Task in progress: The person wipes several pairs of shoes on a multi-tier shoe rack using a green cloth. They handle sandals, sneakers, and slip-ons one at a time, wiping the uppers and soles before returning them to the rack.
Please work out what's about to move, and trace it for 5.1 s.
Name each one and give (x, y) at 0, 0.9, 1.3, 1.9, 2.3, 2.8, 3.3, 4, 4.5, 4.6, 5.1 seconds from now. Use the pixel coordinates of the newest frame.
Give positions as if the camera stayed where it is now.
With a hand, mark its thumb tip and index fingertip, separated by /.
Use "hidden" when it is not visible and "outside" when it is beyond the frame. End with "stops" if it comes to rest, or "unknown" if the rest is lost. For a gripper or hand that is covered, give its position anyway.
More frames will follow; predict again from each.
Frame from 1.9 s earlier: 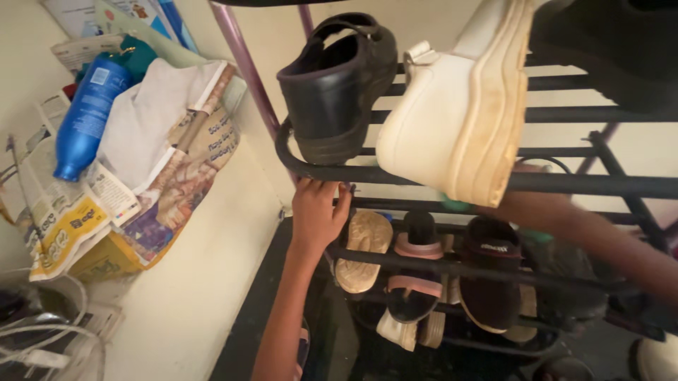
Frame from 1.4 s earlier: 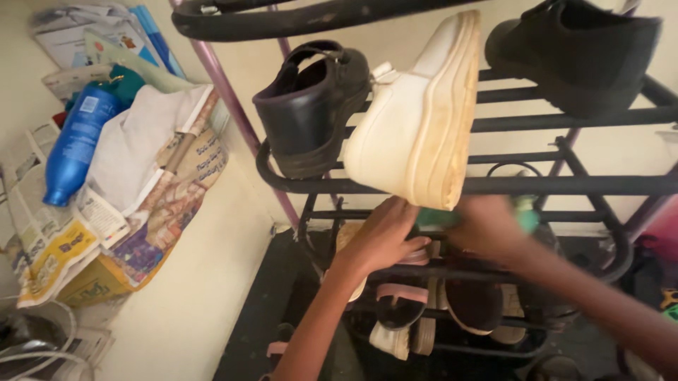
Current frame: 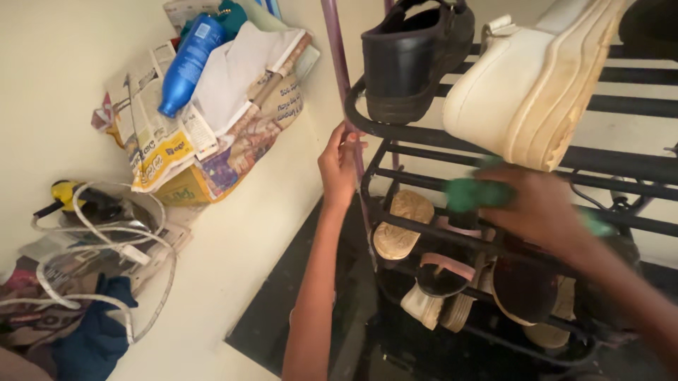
green cloth: (482, 194) (403, 202) (489, 218) (402, 182) (582, 234) outside outside outside (536, 220) (493, 208) (369, 136)
left hand: (350, 133)/(350, 119) (363, 168)/(365, 154) (399, 223)/(407, 192) (393, 206)/(385, 157) (473, 254)/(470, 208) outside outside outside (491, 228)/(503, 211) (446, 213)/(456, 194) (347, 139)/(347, 121)
right hand: (476, 213)/(471, 176) (397, 229)/(411, 190) (495, 214)/(521, 193) (380, 198)/(391, 179) (567, 246)/(598, 231) outside outside outside (498, 241)/(526, 226) (456, 229)/(480, 206) (360, 151)/(376, 128)

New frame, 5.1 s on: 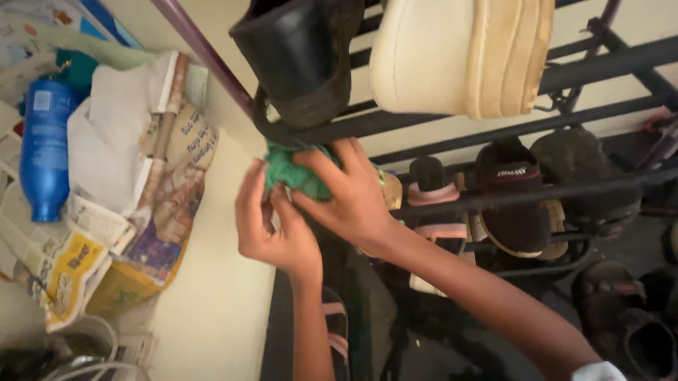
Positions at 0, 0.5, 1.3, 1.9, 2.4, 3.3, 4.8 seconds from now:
green cloth: (299, 171) (354, 171) (345, 179) (369, 163) (389, 167) (606, 128) (404, 185)
left hand: (275, 187)/(263, 169) (356, 181)/(338, 146) (339, 103)/(328, 78) (356, 128)/(353, 109) (378, 146)/(359, 119) (600, 102)/(583, 65) (377, 174)/(383, 148)
right hand: (298, 193)/(303, 162) (349, 157)/(338, 123) (354, 104)/(356, 95) (352, 118)/(353, 71) (374, 138)/(354, 100) (613, 81)/(602, 48) (407, 173)/(392, 142)

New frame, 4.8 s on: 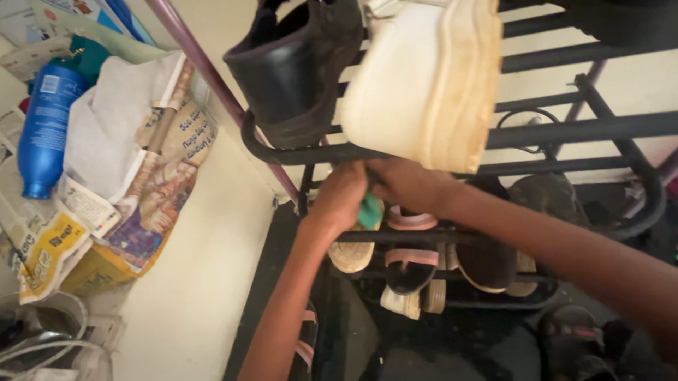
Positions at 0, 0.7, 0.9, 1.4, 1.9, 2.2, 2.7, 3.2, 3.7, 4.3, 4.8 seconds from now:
green cloth: (370, 203) (514, 128) (491, 131) (351, 169) (410, 177) (477, 185) (466, 275) (471, 239) (408, 238) (502, 249) (401, 220)
left hand: (347, 190)/(356, 166) (495, 120)/(508, 75) (471, 121)/(474, 83) (332, 117)/(320, 93) (414, 127)/(412, 104) (454, 242)/(431, 212) (407, 297)/(389, 285) (475, 308)/(431, 268) (425, 289)/(389, 261) (502, 302)/(470, 263) (364, 228)/(360, 202)
right hand: (371, 193)/(362, 162) (525, 106)/(525, 80) (499, 90)/(506, 87) (354, 119)/(366, 112) (424, 138)/(430, 115) (476, 218)/(462, 206) (487, 308)/(489, 288) (491, 262)/(454, 256) (434, 249)/(408, 254) (510, 259)/(486, 260) (418, 220)/(391, 218)

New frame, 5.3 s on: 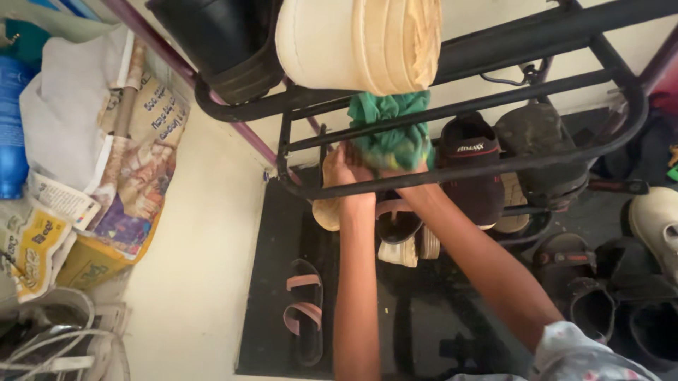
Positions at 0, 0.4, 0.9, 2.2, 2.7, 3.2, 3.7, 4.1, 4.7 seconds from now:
green cloth: (392, 129) (442, 116) (467, 109) (423, 136) (424, 219) (357, 214) (504, 176) (500, 194) (209, 335)
left hand: (337, 147)/(346, 138) (386, 115)/(398, 103) (405, 112)/(415, 93) (356, 155)/(373, 133) (364, 245)/(359, 226) (372, 230)/(336, 205) (497, 197)/(480, 167) (486, 203)/(462, 184) (233, 315)/(231, 299)
right hand: (404, 124)/(381, 122) (458, 111)/(436, 105) (478, 111)/(457, 102) (434, 137)/(415, 127) (456, 200)/(436, 189) (368, 214)/(354, 181) (508, 184)/(508, 158) (497, 195)/(494, 167) (235, 313)/(223, 296)

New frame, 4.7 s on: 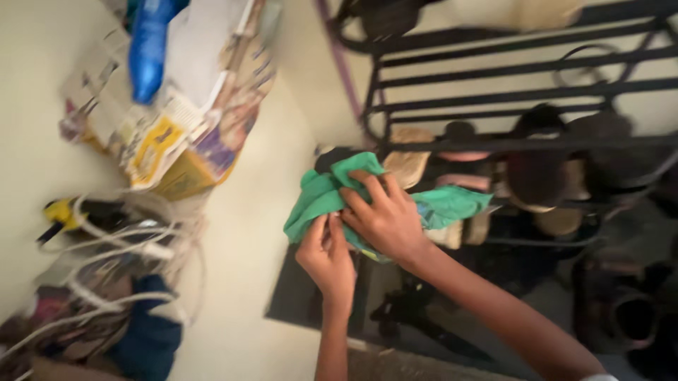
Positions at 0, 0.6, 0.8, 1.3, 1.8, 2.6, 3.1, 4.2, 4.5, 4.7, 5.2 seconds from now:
green cloth: (350, 199) (240, 248) (260, 262) (292, 268) (299, 271) stops
black sandal with pink straps: (340, 262) (340, 262) (340, 262) (340, 262) (340, 262) (355, 261) (375, 289) (557, 116) (553, 101) (557, 104) (585, 95)
left hand: (335, 216)/(333, 206) (228, 264)/(226, 254) (250, 269)/(251, 263) (281, 278)/(279, 274) (296, 282)/(289, 276) (344, 281)/(336, 273) (361, 300)/(351, 283) (523, 95)/(524, 85) (526, 80)/(521, 83) (530, 82)/(513, 87) (538, 86)/(536, 77)
right hand: (345, 209)/(345, 189) (235, 258)/(230, 237) (253, 267)/(248, 248) (278, 271)/(272, 256) (294, 279)/(277, 265) (361, 273)/(354, 268) (392, 289)/(384, 271) (594, 80)/(596, 58) (578, 70)/(580, 55) (571, 79)/(579, 61) (588, 85)/(599, 61)

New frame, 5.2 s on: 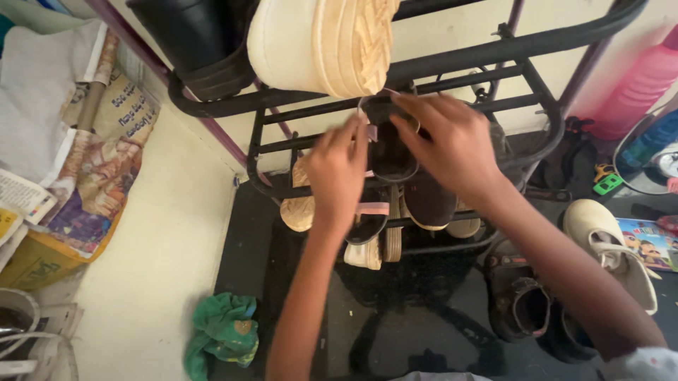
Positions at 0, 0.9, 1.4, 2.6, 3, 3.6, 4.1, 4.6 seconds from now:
green cloth: (222, 331) (222, 331) (222, 331) (222, 331) (222, 331) (242, 305) (272, 322) (384, 180)
black sandal with pink straps: (390, 135) (391, 121) stops
black sandal with pink straps: (368, 203) (367, 182) (379, 198) (323, 166) (328, 126) hidden hidden (241, 142)
left hand: (362, 121)/(359, 112) (376, 182)/(369, 165) (371, 227)/(361, 226) (301, 147)/(305, 132) (250, 185)/(248, 168) (245, 326)/(207, 329) (262, 337)/(248, 340) (246, 227)/(232, 204)
right hand: (397, 120)/(398, 97) (392, 183)/(379, 173) (387, 231)/(387, 221) (320, 239)/(318, 218) (331, 188)/(328, 173) (238, 306)/(211, 294) (260, 335)/(238, 315) (320, 225)/(292, 212)

